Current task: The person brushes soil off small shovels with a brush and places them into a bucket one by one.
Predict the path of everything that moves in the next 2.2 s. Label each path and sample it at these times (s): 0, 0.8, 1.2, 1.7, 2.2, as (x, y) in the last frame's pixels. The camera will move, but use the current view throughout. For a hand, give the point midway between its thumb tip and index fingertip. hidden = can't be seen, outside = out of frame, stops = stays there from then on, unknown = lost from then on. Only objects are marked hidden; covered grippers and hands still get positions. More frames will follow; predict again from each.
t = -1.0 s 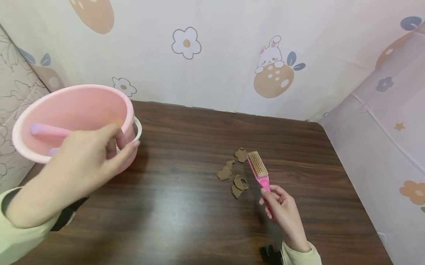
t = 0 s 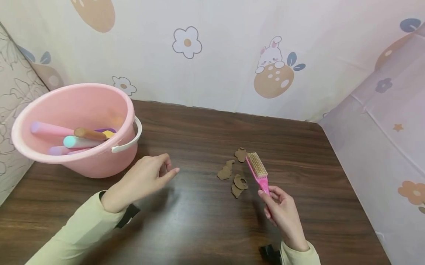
pink scrub brush: (260, 175) (271, 180) (272, 183) (268, 184) hidden
left hand: (179, 173) (186, 179) stops
right hand: (267, 191) (278, 191) (280, 192) (276, 194) unknown

